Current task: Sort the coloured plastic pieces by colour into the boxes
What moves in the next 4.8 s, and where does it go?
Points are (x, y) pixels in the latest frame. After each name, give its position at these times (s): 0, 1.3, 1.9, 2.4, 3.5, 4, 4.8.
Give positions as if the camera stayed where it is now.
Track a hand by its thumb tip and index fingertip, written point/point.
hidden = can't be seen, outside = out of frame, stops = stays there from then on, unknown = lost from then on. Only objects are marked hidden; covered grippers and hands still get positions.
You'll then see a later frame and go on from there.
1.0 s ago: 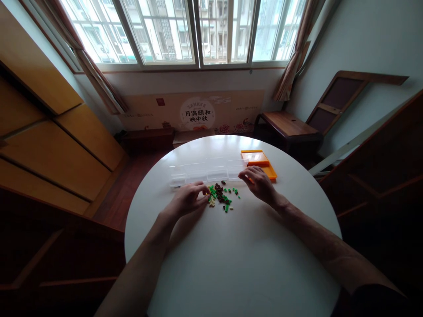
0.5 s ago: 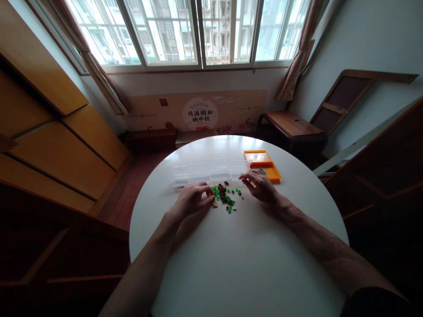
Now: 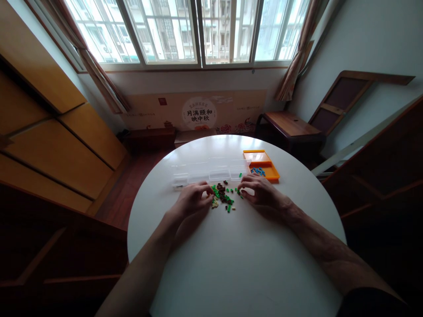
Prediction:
small green plastic piece: (241, 196) (242, 171) hidden hidden hidden hidden hidden
small green plastic piece: hidden hidden (227, 194) (229, 194) (243, 171) hidden hidden
small green plastic piece: hidden hidden hidden hidden (232, 205) (230, 193) (242, 172)
left hand: (212, 196)/(212, 197) (211, 196)/(212, 196) (229, 197)/(226, 195) (229, 198)/(227, 196) (231, 207)/(229, 207) (228, 196)/(226, 195) (227, 203)/(230, 202)
right hand: (242, 192)/(239, 192) (247, 176)/(243, 172) (232, 197)/(229, 192) (233, 197)/(231, 197) (244, 175)/(243, 173) (233, 198)/(231, 196) (244, 177)/(241, 174)

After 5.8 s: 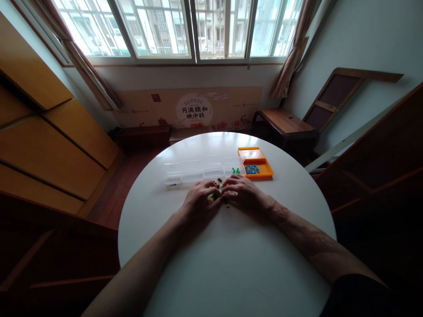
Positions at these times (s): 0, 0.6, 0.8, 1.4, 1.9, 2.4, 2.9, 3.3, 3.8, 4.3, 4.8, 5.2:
small green plastic piece: (221, 195) (232, 174) (236, 169) hidden hidden hidden hidden hidden hidden hidden hidden hidden
left hand: (222, 198)/(220, 197) (217, 200)/(219, 198) (218, 199)/(219, 198) (219, 193)/(220, 195) (218, 196)/(218, 196) (217, 199)/(218, 198) (218, 198)/(219, 197) (218, 198)/(219, 198) (217, 197)/(218, 198) (216, 195)/(217, 195) (217, 189)/(217, 189) (223, 192)/(222, 192)
right hand: (224, 197)/(222, 196) (234, 175)/(233, 177) (239, 171)/(236, 171) (230, 186)/(227, 188) (225, 198)/(225, 197) (225, 200)/(222, 198) (225, 199)/(224, 199) (226, 196)/(225, 197) (228, 188)/(226, 189) (230, 183)/(229, 183) (233, 179)/(230, 176) (225, 192)/(224, 191)

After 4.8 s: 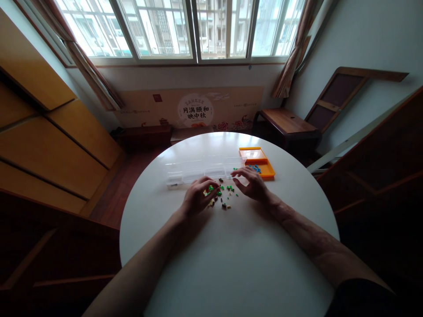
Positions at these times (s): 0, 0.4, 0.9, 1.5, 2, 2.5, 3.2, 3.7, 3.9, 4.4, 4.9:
small green plastic piece: (219, 187) (224, 188) (224, 188) (234, 172) hidden hidden hidden hidden hidden hidden hidden
small green plastic piece: (233, 190) (233, 190) (233, 190) (233, 190) (231, 189) (232, 181) hidden hidden hidden hidden hidden
small green plastic piece: hidden hidden hidden hidden hidden (228, 188) (228, 187) (234, 175) (239, 170) hidden hidden
small green plastic piece: hidden hidden hidden hidden hidden hidden hidden hidden (219, 192) (224, 189) (229, 180)
right hand: (235, 179)/(232, 177) (226, 193)/(225, 192) (227, 193)/(225, 193) (235, 176)/(234, 176) (231, 189)/(232, 187) (233, 182)/(233, 183) (230, 190)/(227, 189) (236, 177)/(235, 179) (242, 171)/(240, 169) (226, 194)/(224, 190) (231, 183)/(229, 183)

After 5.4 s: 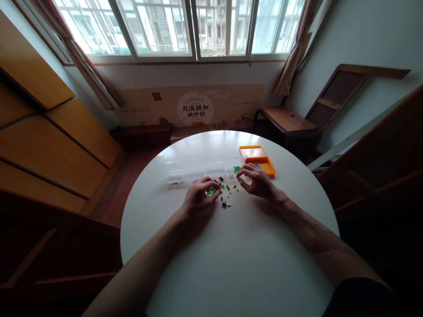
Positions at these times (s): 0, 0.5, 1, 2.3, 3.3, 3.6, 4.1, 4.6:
right hand: (239, 178)/(238, 180) (237, 188)/(237, 191) (241, 171)/(239, 172) (237, 178)/(234, 178) (231, 182)/(231, 183) (240, 170)/(240, 170) (233, 181)/(231, 182) (230, 188)/(228, 189)

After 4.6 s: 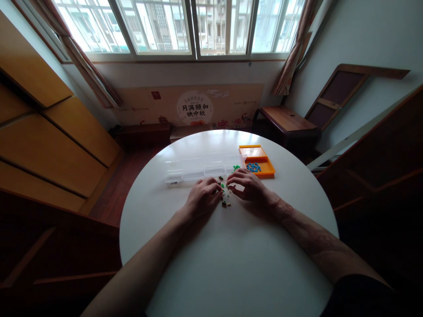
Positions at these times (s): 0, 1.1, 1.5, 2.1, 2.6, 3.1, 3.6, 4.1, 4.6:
small green plastic piece: hidden hidden hidden hidden (225, 191) (225, 188) (227, 185) (234, 171) hidden
left hand: (222, 192)/(222, 193) (220, 189)/(223, 185) (221, 191)/(224, 189) (222, 192)/(222, 192) (223, 193)/(225, 191) (223, 191)/(223, 192) (223, 188)/(223, 188) (213, 191)/(214, 188) (214, 192)/(214, 189)
right hand: (229, 188)/(228, 188) (240, 170)/(238, 169) (229, 188)/(227, 188) (229, 184)/(228, 186) (241, 169)/(238, 168) (228, 190)/(227, 189) (229, 187)/(227, 187) (236, 174)/(234, 172) (228, 189)/(221, 179)

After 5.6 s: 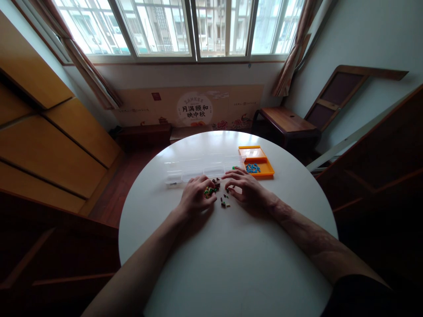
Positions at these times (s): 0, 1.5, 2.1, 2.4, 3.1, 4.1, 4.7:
small green plastic piece: hidden hidden hidden hidden hidden (222, 185) (235, 168)
left hand: (212, 195)/(214, 191) (212, 195)/(213, 194) (212, 193)/(213, 194) (215, 194)/(215, 192) (216, 192)/(216, 192) (222, 187)/(220, 190) (221, 194)/(220, 194)
right hand: (230, 189)/(226, 191) (239, 172)/(237, 172) (235, 176)/(232, 176) (230, 183)/(227, 184) (225, 193)/(222, 195) (223, 193)/(223, 190) (236, 170)/(235, 171)

